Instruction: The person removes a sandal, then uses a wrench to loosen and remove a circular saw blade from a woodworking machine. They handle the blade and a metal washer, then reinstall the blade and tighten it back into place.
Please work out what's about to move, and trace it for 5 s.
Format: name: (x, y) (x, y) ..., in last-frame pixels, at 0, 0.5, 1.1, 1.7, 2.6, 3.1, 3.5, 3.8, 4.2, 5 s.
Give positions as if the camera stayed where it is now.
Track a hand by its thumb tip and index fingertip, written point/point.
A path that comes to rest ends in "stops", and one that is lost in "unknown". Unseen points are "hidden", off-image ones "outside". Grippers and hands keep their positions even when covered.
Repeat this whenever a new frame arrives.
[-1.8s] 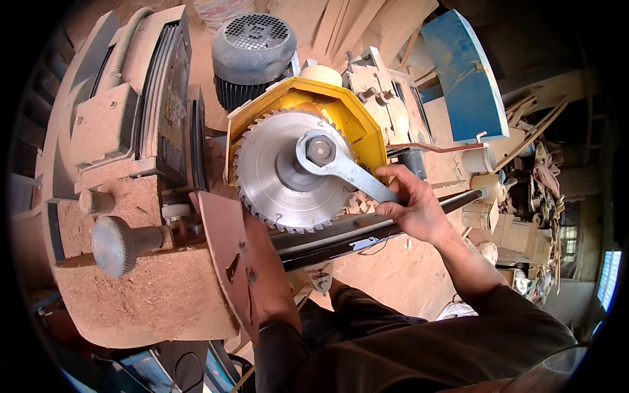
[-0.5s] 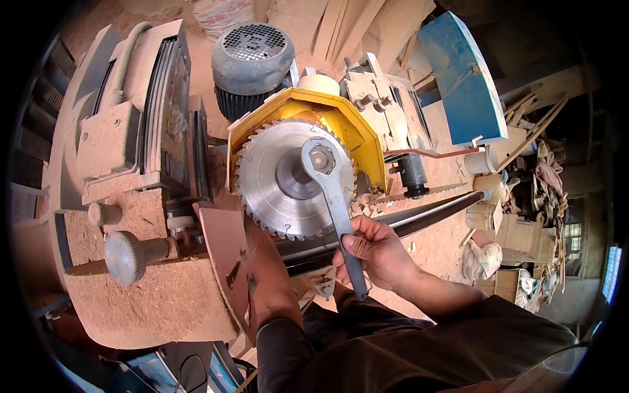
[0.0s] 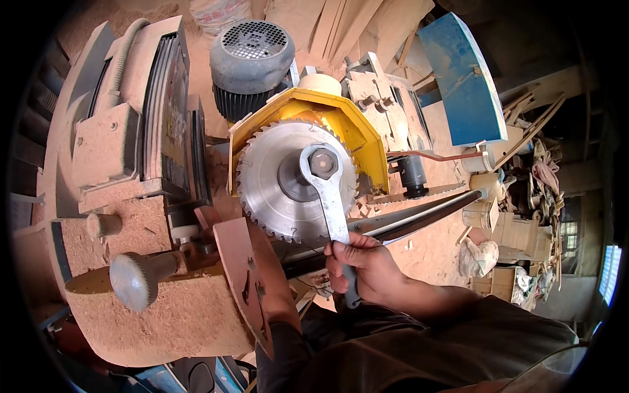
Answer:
flat steel ring wrench: (334, 211) (333, 214) (326, 213) (325, 211) (357, 184) (439, 203) outside outside outside outside
steel hex nut: (322, 162) (322, 162) (323, 160) (315, 160) (314, 160) (327, 177) stops
right hand: (337, 245)/(330, 248) (347, 253)/(341, 276) (315, 253)/(325, 264) (310, 251)/(325, 261) (384, 190)/(375, 195) (450, 221)/(440, 232) outside outside outside (313, 366)/(302, 359)

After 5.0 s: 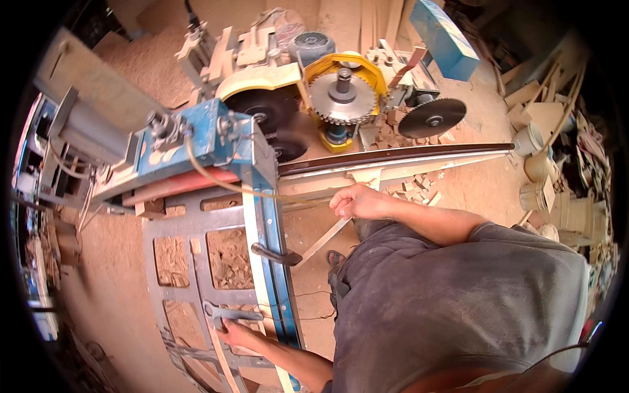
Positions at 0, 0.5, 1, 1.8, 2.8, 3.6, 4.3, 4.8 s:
left hand: (223, 320)/(218, 321) (232, 260)/(233, 266) (232, 268)/(236, 275) (240, 263)/(246, 269) (240, 262)/(245, 266) (242, 261)/(247, 265) stops
right hand: (343, 209)/(336, 206) (352, 81)/(360, 74) (341, 88)/(335, 82) (350, 82)/(344, 77) stops

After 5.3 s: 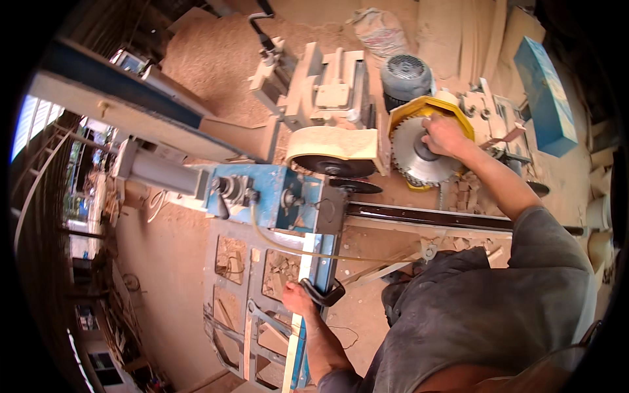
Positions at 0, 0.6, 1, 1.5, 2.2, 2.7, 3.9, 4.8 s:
steel hex nut: (430, 133) (427, 133) (428, 134) (447, 130) (310, 280) (307, 267) stops
dark cylindrical spacer sleeve: hidden hidden hidden (429, 144) (429, 144) (429, 144) (443, 156) (293, 305)
left hand: (289, 282)/(292, 286) (283, 285)/(284, 288) (283, 286)/(285, 290) (284, 285)/(286, 289) (287, 283)/(289, 283) (288, 283)/(289, 282) (285, 286)/(289, 290) (262, 324)/(258, 317)
right hand: (428, 141)/(428, 128) (431, 140)/(427, 131) (432, 140)/(425, 133) (443, 132)/(442, 123) (324, 283)/(308, 280) (347, 282)/(331, 279) (455, 146)/(438, 146) (292, 306)/(290, 302)

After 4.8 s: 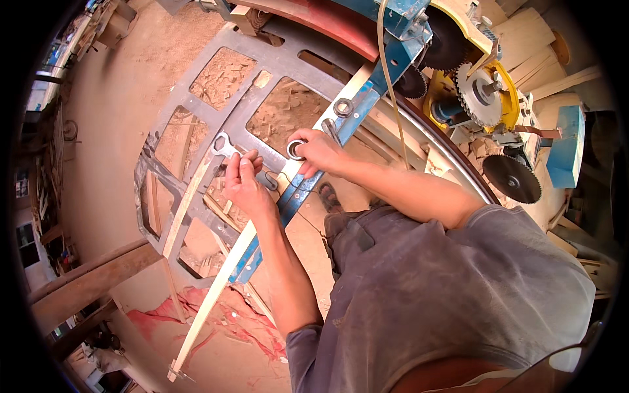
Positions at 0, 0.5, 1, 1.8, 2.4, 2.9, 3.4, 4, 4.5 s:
silver flange washer: (484, 91) (484, 91) (484, 91) (476, 90) (468, 90) (500, 70) (413, 167) (229, 245) (216, 242)
left hand: (244, 159)/(239, 151) (293, 152)/(283, 142) (441, 110)/(433, 91) (475, 107)/(478, 69) (473, 107)/(480, 70) (514, 96)/(522, 53) (449, 168)/(441, 122) (258, 232)/(213, 236) (368, 152)/(361, 136)
right hand: (297, 150)/(290, 147) (341, 142)/(333, 123) (491, 127)/(489, 119) (471, 176)/(471, 168) (484, 132)/(488, 124) (486, 123)/(489, 115) (480, 142)/(477, 135) (471, 120)/(465, 112) (494, 133)/(492, 126)

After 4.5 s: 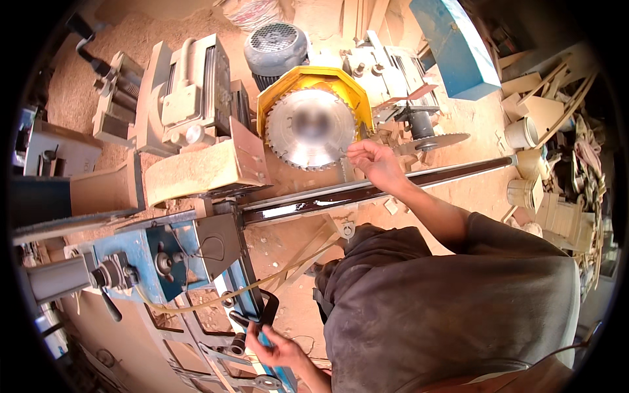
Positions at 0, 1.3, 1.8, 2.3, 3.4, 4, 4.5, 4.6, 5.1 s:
silver flange washer: (267, 382) (267, 382) (267, 382) (267, 382) (267, 382) (267, 382) (267, 382) (267, 382) (284, 392)
dark steel flange washer: hidden (304, 125) (307, 126) (318, 116) hidden (317, 202) (293, 355) (291, 374) (271, 372)
left hand: (266, 325)/(252, 323) (315, 140)/(286, 114) (327, 136)/(301, 113) (329, 128)/(310, 89) (334, 70)/(310, 71) (316, 216)/(309, 211) (292, 368)/(284, 365) (291, 385)/(284, 383) outside
right hand: (358, 160)/(350, 153) (314, 115)/(318, 98) (324, 99)/(321, 97) (331, 107)/(322, 102) (345, 67)/(340, 62) (327, 194)/(311, 181) (306, 339)/(295, 335) (303, 359)/(290, 357) (284, 374)/(257, 385)

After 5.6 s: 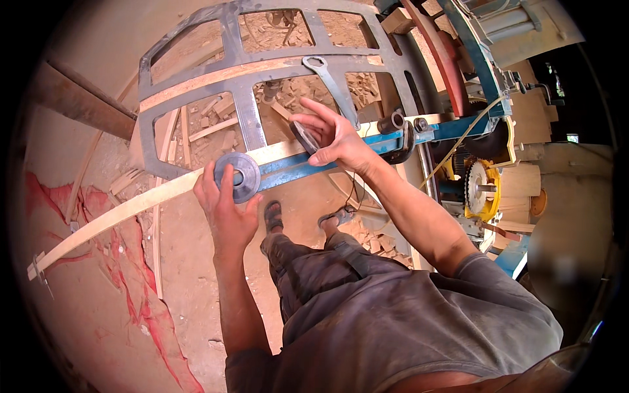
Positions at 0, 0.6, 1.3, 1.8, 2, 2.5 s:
silver flange washer: (236, 177) (259, 163) (425, 178) hidden hidden hidden
dark steel flange washer: (306, 139) (291, 152) hidden hidden hidden hidden
left hand: (255, 198)/(230, 167) (267, 183)/(240, 152) (445, 188)/(445, 178) (457, 176)/(456, 175) (455, 176)/(456, 176) (451, 179)/(454, 177)
right hand: (313, 167)/(303, 103) (299, 173)/(283, 126) (471, 214)/(472, 209) (479, 190)/(476, 189) stops

